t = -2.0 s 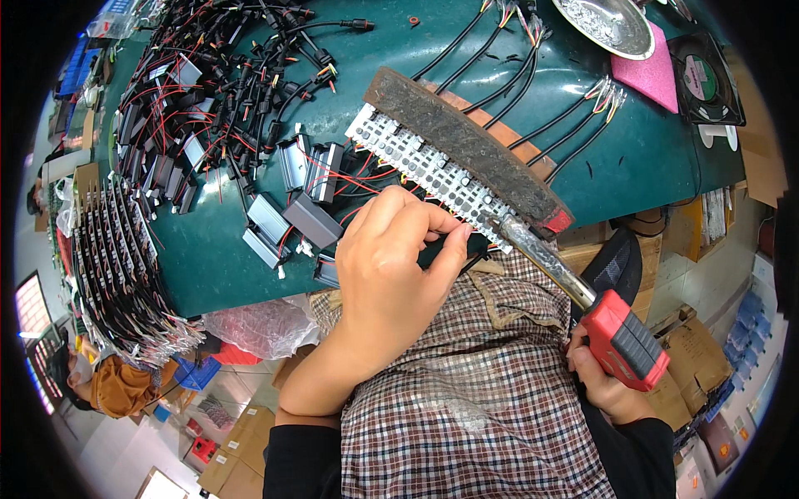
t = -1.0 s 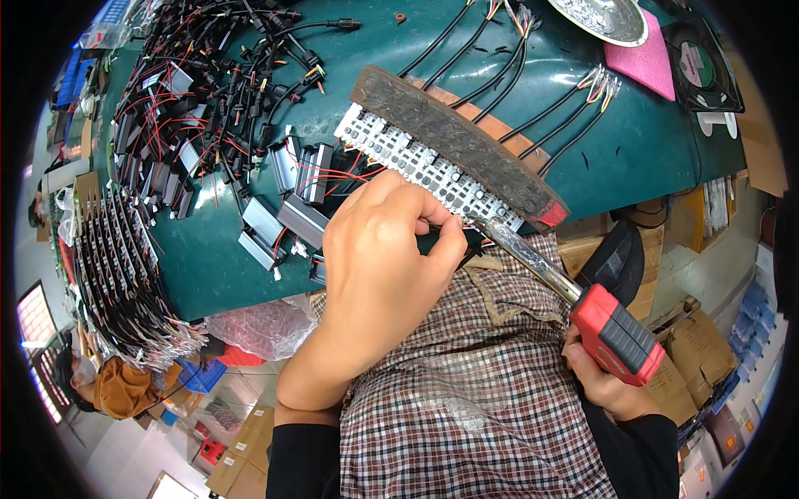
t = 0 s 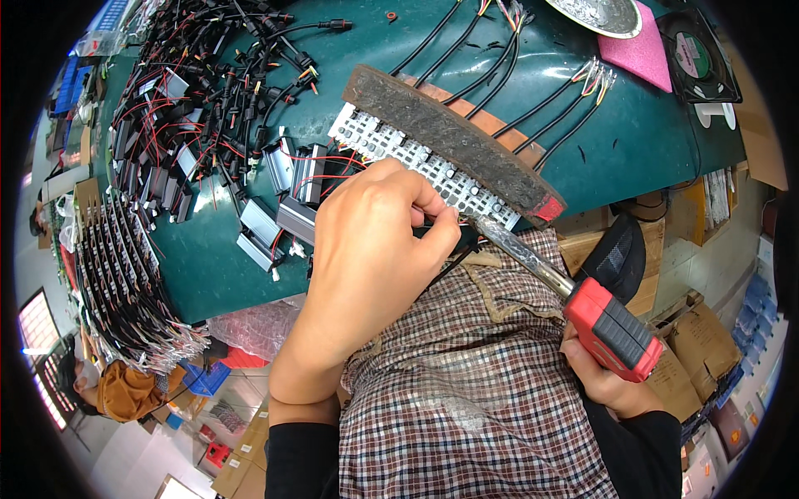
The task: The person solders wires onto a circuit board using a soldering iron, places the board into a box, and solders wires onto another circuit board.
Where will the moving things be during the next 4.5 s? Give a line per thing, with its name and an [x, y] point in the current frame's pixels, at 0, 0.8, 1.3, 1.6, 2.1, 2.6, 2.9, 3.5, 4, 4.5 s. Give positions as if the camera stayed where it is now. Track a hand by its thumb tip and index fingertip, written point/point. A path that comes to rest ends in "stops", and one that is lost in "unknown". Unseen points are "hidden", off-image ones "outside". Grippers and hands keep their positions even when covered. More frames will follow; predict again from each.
red soldering gun: [589, 306] [601, 307] [619, 303] [635, 289] [642, 265] [637, 259] [639, 259] [628, 286] [599, 308] [587, 304]
small metal housing with red and black wires: hidden hidden hidden hidden [178, 204] [196, 247] [185, 253] [258, 289] hidden hidden
left hand: [441, 211]/[423, 214] [439, 212]/[423, 212] [443, 213]/[427, 213] [435, 218]/[423, 214] [187, 194]/[180, 186] [209, 244]/[197, 234] [241, 228]/[228, 219] [254, 283]/[255, 288] [445, 233]/[433, 241] [448, 229]/[434, 237]
right hand: [556, 353]/[560, 329] [565, 356]/[568, 329] [580, 344]/[582, 330] [589, 335]/[593, 305] [607, 306]/[609, 279] [602, 303]/[604, 275] [603, 304]/[605, 277] [584, 326]/[589, 297] [565, 351]/[566, 332] [554, 349]/[558, 327]

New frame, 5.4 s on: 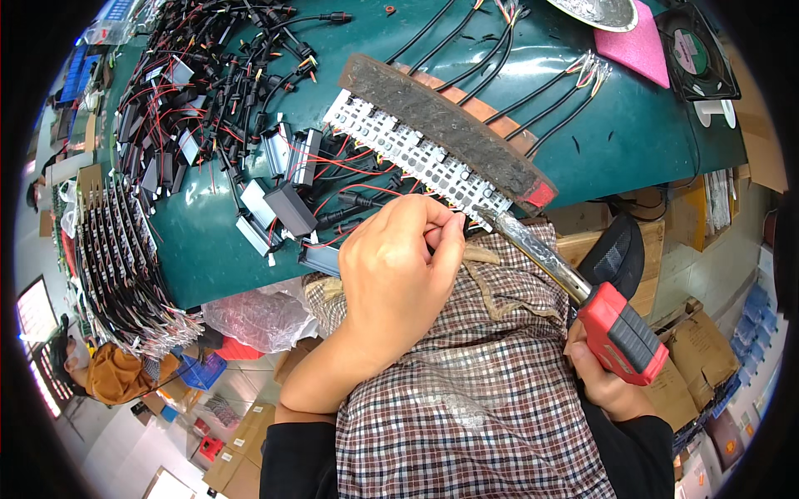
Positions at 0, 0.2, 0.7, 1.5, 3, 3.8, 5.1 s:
left hand: [454, 222]/[440, 231] [451, 221]/[438, 226] [462, 244]/[450, 230] [463, 242]/[451, 237] [457, 241]/[445, 236] [451, 218]/[442, 223] [455, 226]/[445, 229]

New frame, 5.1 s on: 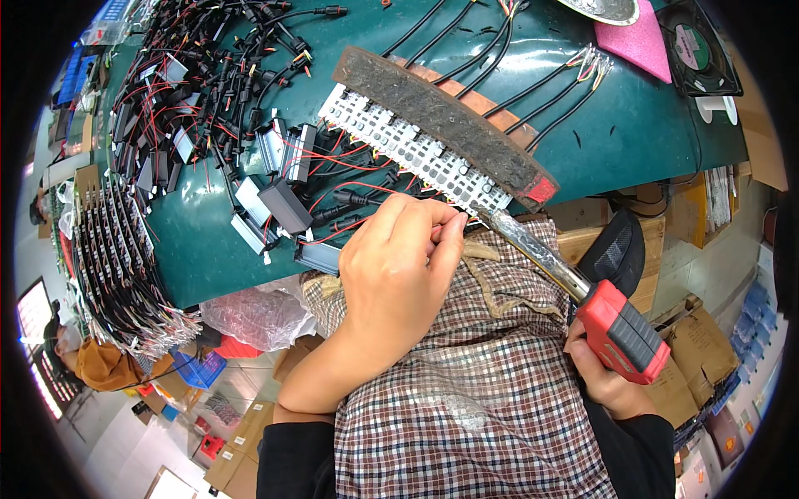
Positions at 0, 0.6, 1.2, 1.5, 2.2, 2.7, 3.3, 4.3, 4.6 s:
left hand: [454, 222]/[443, 225] [455, 221]/[444, 224] [453, 223]/[444, 222] [454, 221]/[445, 221] [455, 228]/[449, 225] [456, 231]/[454, 216] [464, 238]/[458, 216] [463, 235]/[451, 226] [464, 235]/[450, 225]

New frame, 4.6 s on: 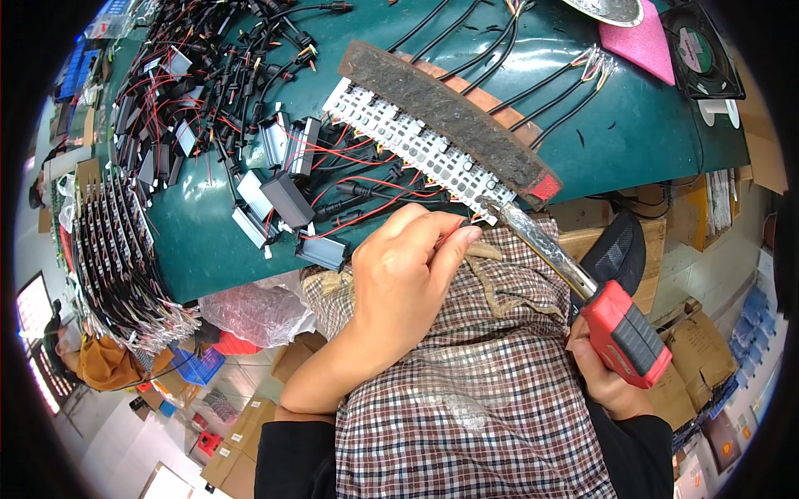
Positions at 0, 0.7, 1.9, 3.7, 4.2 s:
left hand: [467, 232]/[453, 222] [469, 233]/[454, 221] [454, 221]/[446, 220] stops

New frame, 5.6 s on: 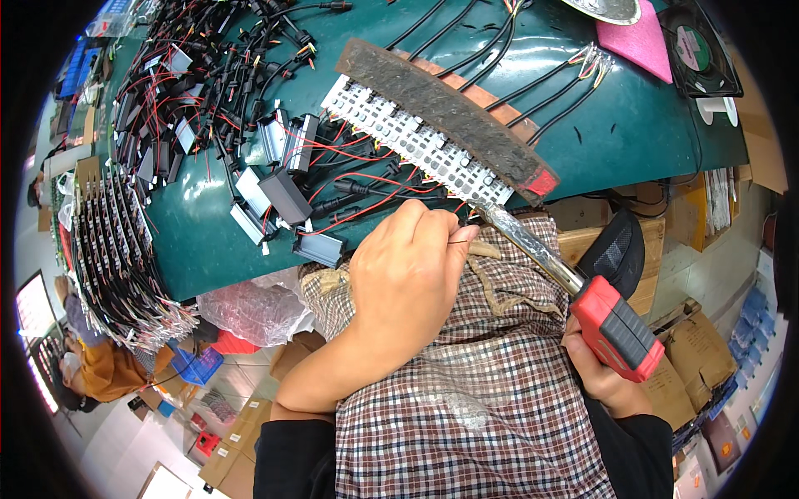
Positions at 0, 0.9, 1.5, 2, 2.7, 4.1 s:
red soldering gun: [594, 303] [598, 306] [601, 307] [603, 307] [601, 310] [650, 283]
left hand: [465, 230]/[448, 231] [467, 227]/[446, 233] [463, 230]/[446, 233] [444, 228]/[425, 201] [455, 217]/[447, 221] [453, 214]/[447, 219]
right hand: [559, 346]/[564, 322] [561, 346]/[566, 324] [562, 347]/[567, 323] [564, 348]/[568, 326] [565, 350]/[570, 323] [595, 319]/[605, 293]

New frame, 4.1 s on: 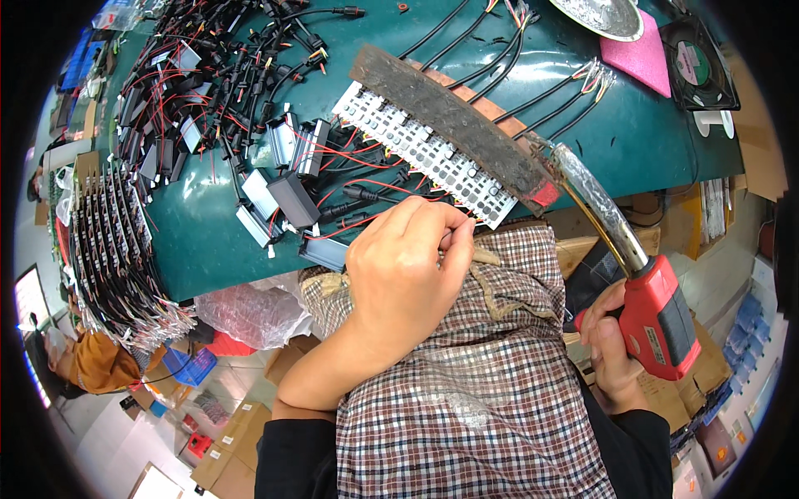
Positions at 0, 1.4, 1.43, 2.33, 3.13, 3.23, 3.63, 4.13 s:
red soldering gun: [645, 289] [609, 144] [627, 151] [692, 160] [670, 62] [670, 60] [686, 71] [611, 97]
white circuit board with black cables: [426, 152] [450, 151] [451, 154] [195, 382] [353, 394] [362, 382] [380, 342] hidden
dark metal bar with red end: [458, 122] [492, 98] [504, 100] [591, 95] [572, 42] [574, 42] [592, 49] [567, 78]
left hand: [458, 222]/[452, 227] [393, 134]/[350, 108] [396, 137]/[351, 111] [145, 377]/[128, 337] [338, 399]/[340, 396] [348, 386]/[351, 385] [296, 364]/[299, 369] [200, 131]/[204, 146]
right hand: [593, 324]/[601, 298] [517, 153]/[584, 116] [526, 154]/[603, 119] [610, 160]/[661, 147] [588, 78]/[608, 61] [590, 78]/[603, 75] [614, 80]/[647, 66] [594, 123]/[626, 110]

